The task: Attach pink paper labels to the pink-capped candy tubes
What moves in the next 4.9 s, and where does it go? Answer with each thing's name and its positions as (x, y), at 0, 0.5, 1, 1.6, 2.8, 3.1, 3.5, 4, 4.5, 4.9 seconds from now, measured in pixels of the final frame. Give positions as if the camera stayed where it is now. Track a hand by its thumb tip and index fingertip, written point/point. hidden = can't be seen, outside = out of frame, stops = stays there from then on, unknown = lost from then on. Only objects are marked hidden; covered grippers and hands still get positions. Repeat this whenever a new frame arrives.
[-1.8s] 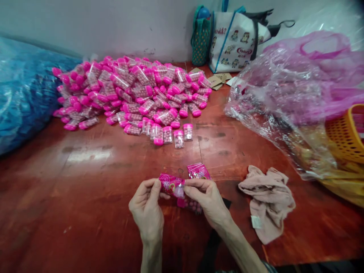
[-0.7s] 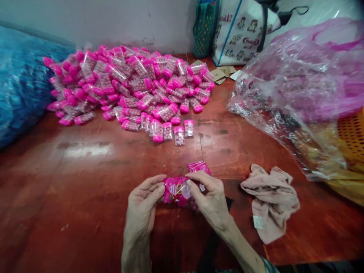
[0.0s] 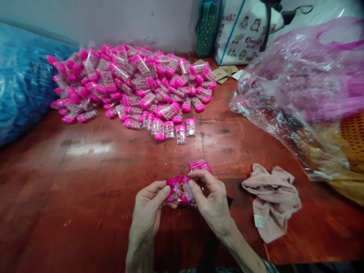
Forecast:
pink printed label sleeve: (180, 190) (181, 191) (180, 194) (176, 207) (148, 204) (161, 206) (152, 203) (158, 206) (152, 213) (164, 214)
pink-capped candy tube: (192, 201) (192, 201) (192, 201) (192, 201) (192, 201) (192, 201) (192, 201) (192, 201) (191, 199) (193, 213)
left hand: (173, 189)/(170, 186) (172, 190)/(171, 195) (172, 191)/(168, 196) (174, 199)/(174, 189) (151, 200)/(149, 193) (163, 204)/(159, 195) (155, 196)/(149, 190) (159, 202)/(155, 194) (153, 206)/(147, 199) (164, 210)/(166, 203)
right hand: (191, 183)/(187, 178) (191, 181)/(185, 181) (194, 185)/(183, 185) (186, 195)/(177, 197) (222, 170)/(219, 168) (163, 219)/(168, 209) (194, 195)/(192, 193) (203, 187)/(193, 180) (185, 204)/(184, 191) (181, 230)/(180, 202)

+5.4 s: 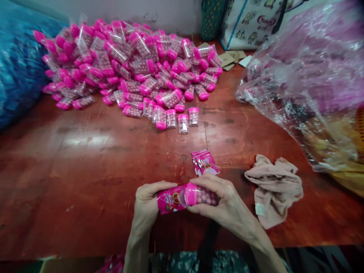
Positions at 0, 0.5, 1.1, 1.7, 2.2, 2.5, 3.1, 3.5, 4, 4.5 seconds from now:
pink printed label sleeve: (175, 199) (173, 200) (172, 199) (179, 181) (179, 170) (178, 166) (176, 164) (174, 164) (176, 163) (184, 160)
pink-capped candy tube: (202, 196) (199, 199) (198, 197) (202, 187) (201, 183) (198, 182) (194, 180) (191, 179) (197, 178) (201, 174)
left hand: (175, 194)/(175, 188) (173, 194)/(172, 187) (173, 193)/(171, 187) (185, 192)/(183, 179) (188, 175)/(178, 169) (184, 170)/(180, 165) (179, 166)/(180, 163) (177, 167)/(179, 165) (183, 172)/(187, 167) (191, 172)/(196, 173)
right hand: (191, 210)/(188, 187) (188, 215)/(186, 195) (187, 212)/(183, 189) (192, 193)/(191, 174) (193, 189)/(194, 174) (191, 187)/(192, 175) (191, 184)/(188, 171) (191, 184)/(186, 172) (191, 183)/(193, 174) (196, 177)/(197, 168)

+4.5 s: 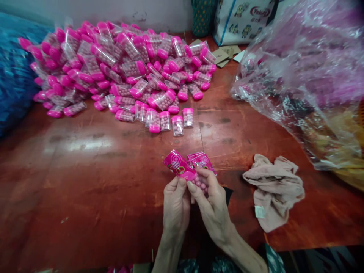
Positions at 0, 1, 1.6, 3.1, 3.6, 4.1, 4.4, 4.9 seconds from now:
pink printed label sleeve: (178, 165) (192, 167) (206, 166) (177, 182) hidden hidden hidden hidden
pink-capped candy tube: (196, 180) (192, 190) (198, 189) (181, 194) hidden hidden hidden hidden
left hand: (185, 178)/(191, 178) (199, 190)/(199, 182) (207, 198)/(208, 190) (174, 183)/(181, 186) unknown
right hand: (191, 183)/(192, 172) (198, 183)/(191, 184) (199, 181)/(196, 184) (181, 201)/(177, 195) (251, 189)/(258, 179) (206, 167)/(209, 171) (210, 165)/(208, 164) (218, 164)/(212, 160)

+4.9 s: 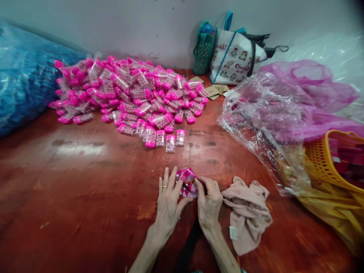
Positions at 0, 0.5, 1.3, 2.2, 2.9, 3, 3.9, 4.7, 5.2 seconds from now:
pink printed label sleeve: (187, 181) (190, 176) (188, 179) (179, 178) (147, 178) (141, 174) (131, 165) (135, 160) (139, 158)
pink-capped candy tube: (171, 143) (171, 143) (171, 143) (171, 143) (171, 143) (171, 143) (168, 174) (166, 174) (166, 177)
left hand: (188, 194)/(186, 176) (185, 181)/(185, 185) (189, 178)/(187, 175) (173, 181)/(166, 176) (145, 174)/(144, 171) (137, 170)/(136, 168) (126, 162)/(128, 159) (143, 163)/(146, 161) (144, 165)/(154, 162)
right hand: (200, 182)/(196, 178) (205, 180)/(201, 181) (190, 187)/(188, 191) (186, 184)/(183, 193) (174, 154)/(175, 160) (165, 146)/(170, 143) (154, 180)/(159, 166) (159, 184)/(161, 165) (163, 186)/(160, 165)

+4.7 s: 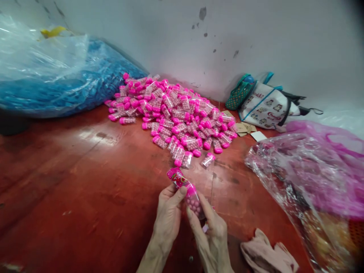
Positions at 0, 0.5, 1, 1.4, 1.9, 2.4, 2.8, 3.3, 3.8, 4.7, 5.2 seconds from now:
pink printed label sleeve: (180, 180) (184, 181) (186, 185) (190, 181) (199, 181) (214, 189) (217, 189) (223, 195) (225, 195) (217, 187) (220, 190)
pink-capped candy tube: (193, 201) (195, 205) (194, 209) (197, 205) (201, 206) (206, 210) (206, 207) (208, 208) (213, 212) (208, 204) (212, 209)
left hand: (186, 187)/(186, 184) (185, 188)/(190, 187) (183, 196)/(192, 196) (196, 193)/(200, 191) (200, 195)/(204, 194) (207, 204)/(215, 203) (209, 209)/(212, 206) (211, 211)/(215, 213) (215, 215)/(220, 213) (210, 205)/(213, 203) (213, 207)/(215, 205)
right hand: (193, 212)/(195, 191) (196, 215)/(200, 194) (193, 217)/(196, 198) (193, 212)/(195, 196) (198, 211)/(200, 194) (210, 197)/(205, 196) (208, 196)/(205, 202) (206, 196)/(206, 204) (212, 194)/(212, 204) (213, 199)/(208, 200) (208, 201)/(206, 203)

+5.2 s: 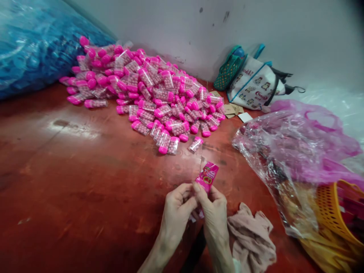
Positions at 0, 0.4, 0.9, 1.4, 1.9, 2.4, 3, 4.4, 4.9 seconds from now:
pink printed label sleeve: (207, 174) (186, 170) (187, 188) (190, 189) (190, 186) (195, 182) (188, 181) (186, 185) (206, 191)
pink-capped candy tube: (199, 193) (189, 192) (196, 218) (199, 220) (197, 212) (202, 209) (193, 209) (196, 211) (204, 217)
left hand: (200, 193)/(202, 190) (184, 187)/(187, 190) (190, 202)/(197, 205) (196, 214)/(201, 219) (190, 204)/(202, 201) (194, 203)/(200, 201) (186, 192)/(194, 184) (194, 205)/(196, 202) (207, 217)/(210, 209)
right hand: (195, 187)/(193, 189) (189, 196)/(184, 192) (198, 226)/(187, 225) (201, 221)/(190, 229) (201, 218)/(190, 227) (202, 217)/(193, 212) (191, 214)/(188, 200) (193, 218)/(189, 210) (212, 200)/(199, 197)

